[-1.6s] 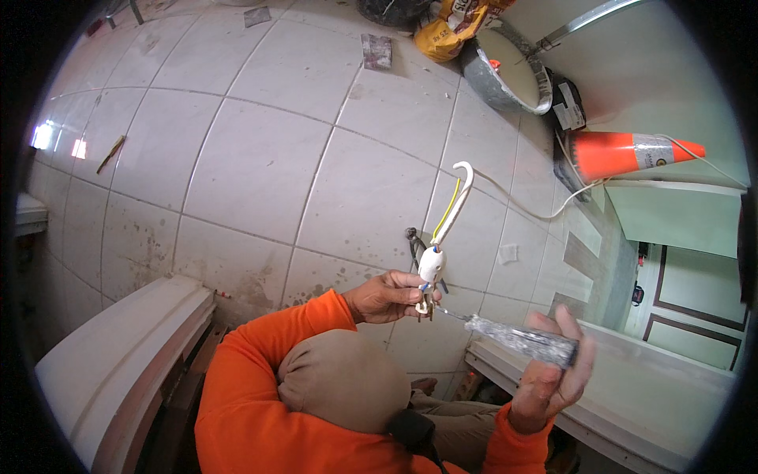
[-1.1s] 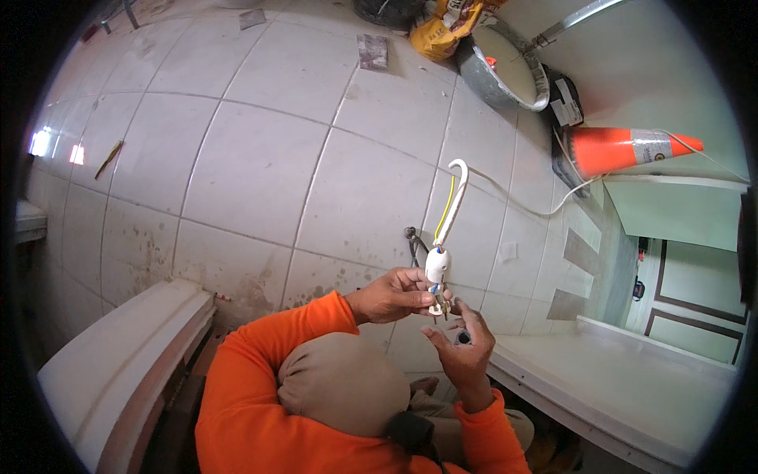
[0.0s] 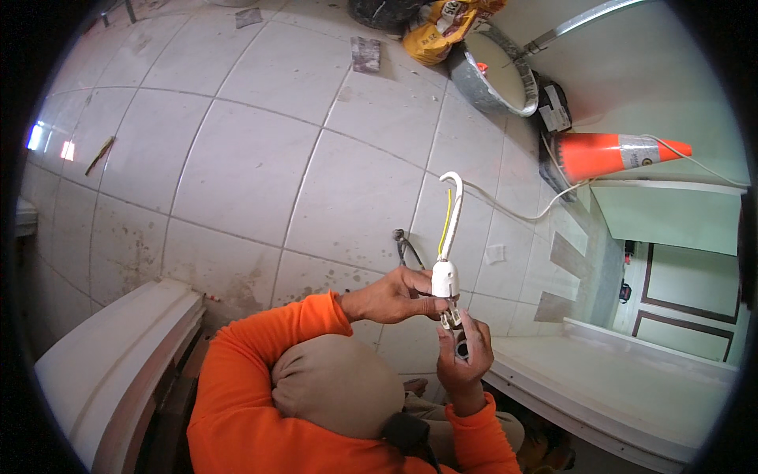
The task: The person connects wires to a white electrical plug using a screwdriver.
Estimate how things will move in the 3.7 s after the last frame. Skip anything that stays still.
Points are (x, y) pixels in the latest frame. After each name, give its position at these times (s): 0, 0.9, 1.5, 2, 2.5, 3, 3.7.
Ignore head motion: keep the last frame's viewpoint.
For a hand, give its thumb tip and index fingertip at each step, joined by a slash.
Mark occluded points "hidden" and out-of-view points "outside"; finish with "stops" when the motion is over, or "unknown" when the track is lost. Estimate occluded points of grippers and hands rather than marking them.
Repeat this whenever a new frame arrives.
white electrical plug: (445, 286) (449, 281) (468, 278) (474, 273) (481, 275) (556, 284) (584, 327)
screwdriver with grey speckled handle: (462, 346) (462, 342) (486, 347) (492, 348) (504, 343) (554, 358) (566, 372)
white electrical cable: (452, 177) (450, 172) (455, 171) (458, 168) (457, 170) (524, 187) (554, 238)
left hand: (441, 305)/(450, 308) (455, 302)/(462, 298) (473, 299)/(479, 294) (480, 293)/(488, 282) (493, 298)/(497, 255) (566, 317)/(570, 283) (604, 314)/(599, 320)
right hand: (444, 329)/(462, 312) (448, 324)/(466, 314) (470, 326)/(490, 316) (477, 326)/(496, 315) (484, 323)/(505, 308) (558, 328)/(573, 313) (588, 347)/(596, 331)

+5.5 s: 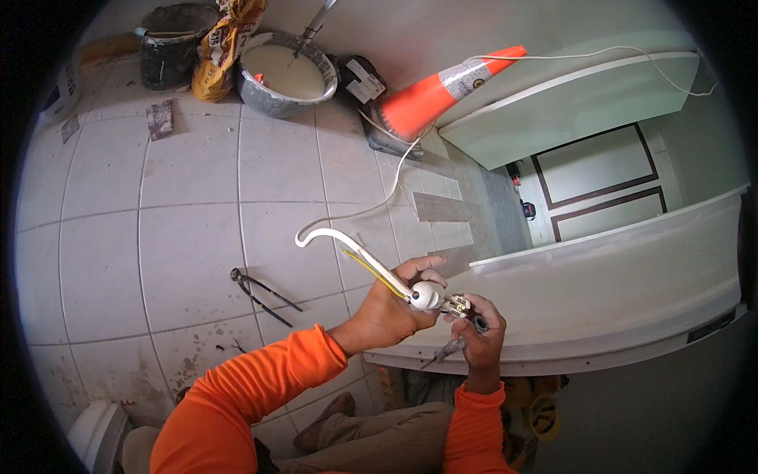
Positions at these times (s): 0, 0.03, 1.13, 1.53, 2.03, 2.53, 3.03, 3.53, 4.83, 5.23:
white electrical plug: (430, 297) (430, 297) (424, 301) (416, 298) (414, 301) (417, 300) (420, 299) (429, 296) (429, 290) (432, 288)
white electrical cable: (323, 232) (323, 232) (310, 247) (311, 247) (309, 252) (312, 247) (315, 240) (317, 236) (321, 229) (323, 230)
left hand: (435, 315)/(442, 259) (435, 315)/(442, 259) (433, 315)/(433, 259) (434, 307)/(424, 283) (431, 308)/(419, 285) (430, 308)/(424, 284) (436, 306)/(427, 284) (416, 284)/(432, 278) (397, 263)/(428, 264) (412, 263)/(432, 265)

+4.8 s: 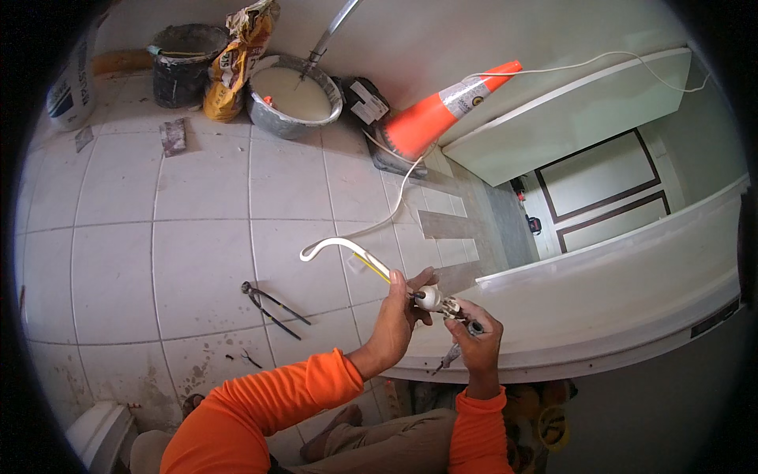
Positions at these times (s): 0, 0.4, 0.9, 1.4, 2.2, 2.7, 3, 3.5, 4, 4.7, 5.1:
white electrical plug: (432, 299) (435, 297) (437, 300) (437, 298) (439, 302) (437, 303) (437, 303) (440, 315) (443, 319) stops
white electrical cable: (329, 242) (331, 242) (333, 239) (333, 236) (334, 237) (333, 242) (332, 245) (336, 254) (344, 261) (340, 257) (339, 257)
left hand: (400, 272)/(430, 274) (414, 271)/(434, 275) (420, 273)/(439, 275) (422, 273)/(442, 275) (428, 279)/(445, 284) (423, 279)/(441, 284) (420, 278)/(439, 285) (422, 288)/(445, 293) (421, 292)/(446, 297) (422, 287)/(443, 295) (426, 296)/(449, 302)
right hand: (448, 321)/(455, 301) (452, 319)/(459, 300) (451, 323)/(458, 304) (452, 321)/(459, 303) (454, 322)/(460, 302) (455, 322)/(461, 302) (454, 322)/(461, 302) (462, 335)/(470, 316) (466, 336)/(473, 317) (465, 331)/(470, 313) (466, 335)/(471, 320)

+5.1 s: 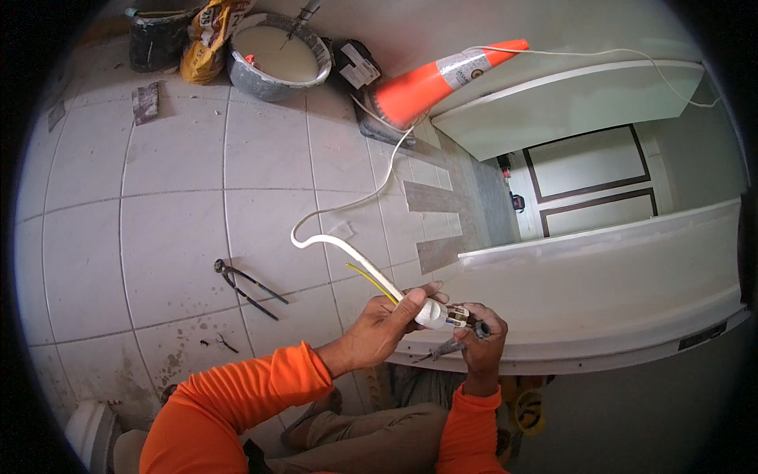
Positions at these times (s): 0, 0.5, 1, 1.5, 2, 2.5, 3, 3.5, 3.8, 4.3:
white electrical plug: (435, 314) (428, 322) (420, 325) (416, 325) (415, 323) (415, 331) (414, 324) stops
white electrical cable: (320, 238) (316, 242) (308, 250) (305, 255) (304, 262) (302, 269) (297, 263) (294, 262) (291, 256) (290, 253)
left hand: (419, 290)/(440, 292) (417, 304)/(437, 304) (407, 311)/(424, 313) (398, 306)/(420, 305) (391, 303)/(418, 305) (392, 313)/(420, 316) (390, 304)/(420, 310) (391, 301)/(421, 305) (396, 306)/(421, 310) (392, 300)/(419, 310)
right hand: (455, 327)/(461, 309) (451, 335)/(457, 315) (443, 337)/(450, 313) (439, 336)/(445, 315) (443, 333)/(452, 313) (447, 336)/(456, 315) (446, 330)/(454, 313) (446, 325)/(455, 304) (447, 327)/(455, 307) (443, 332)/(447, 309)

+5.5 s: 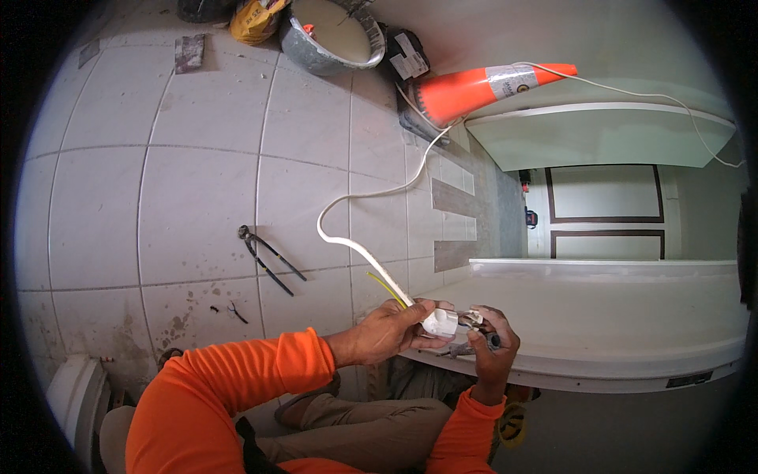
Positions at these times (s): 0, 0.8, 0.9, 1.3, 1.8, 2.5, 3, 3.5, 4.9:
white electrical plug: (443, 324) (445, 317) (447, 316) (445, 320) (445, 316) (441, 319) (443, 314) (438, 314) (422, 304)
screwdriver with grey speckled handle: (467, 348) (464, 354) (461, 352) (464, 350) (461, 353) (485, 344) (485, 345) (483, 348) (460, 347)
white electrical cable: (334, 239) (339, 231) (340, 227) (339, 229) (339, 227) (341, 224) (341, 218) (347, 226) (346, 191)
left hand: (428, 298)/(445, 312) (433, 292)/(449, 308) (433, 291)/(451, 307) (431, 291)/(451, 309) (429, 287)/(450, 305) (433, 287)/(451, 300) (428, 277)/(448, 298) (424, 278)/(444, 302) (420, 260)/(466, 277)
right hand: (469, 331)/(477, 312) (464, 332)/(469, 315) (465, 333)/(471, 315) (466, 336)/(476, 317) (464, 335)/(474, 315) (466, 331)/(477, 313) (467, 327)/(479, 311) (464, 331)/(479, 315) (421, 350)/(453, 321)

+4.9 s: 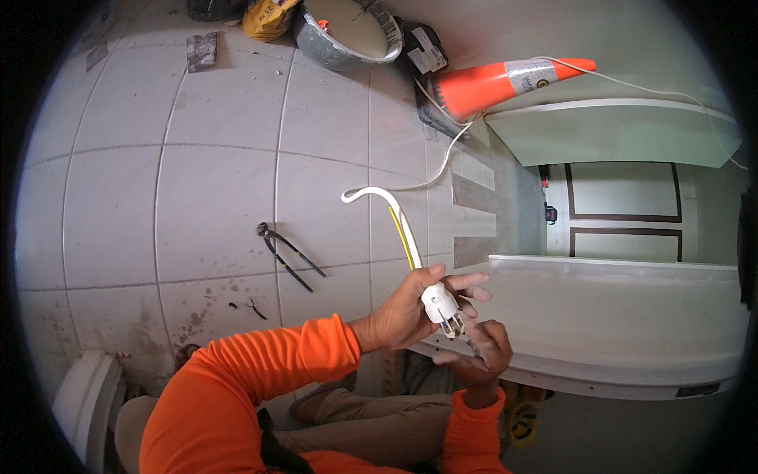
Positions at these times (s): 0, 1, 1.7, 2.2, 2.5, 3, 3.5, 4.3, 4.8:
white electrical plug: (441, 306) (435, 303) (440, 302) (440, 304) (438, 297) (439, 289) (442, 292) (442, 299) (438, 305)
screwdriver with grey speckled handle: (476, 348) (527, 374) (522, 380) (517, 379) (514, 370) (516, 360) (520, 361) (514, 365) (511, 366)
left hand: (439, 262)/(485, 279) (432, 271)/(475, 288) (436, 265)/(476, 286) (439, 271)/(470, 283) (437, 268)/(463, 265) (437, 258)/(448, 240) (440, 264)/(451, 242) (441, 268)/(452, 250) (438, 277)/(451, 255)
right hand: (438, 351)/(471, 323) (567, 408)/(590, 392) (551, 413)/(579, 399) (540, 418)/(576, 405) (535, 418)/(577, 405) (543, 410)/(578, 393) (546, 407)/(578, 389) (546, 409)/(587, 378) (531, 407)/(572, 389)

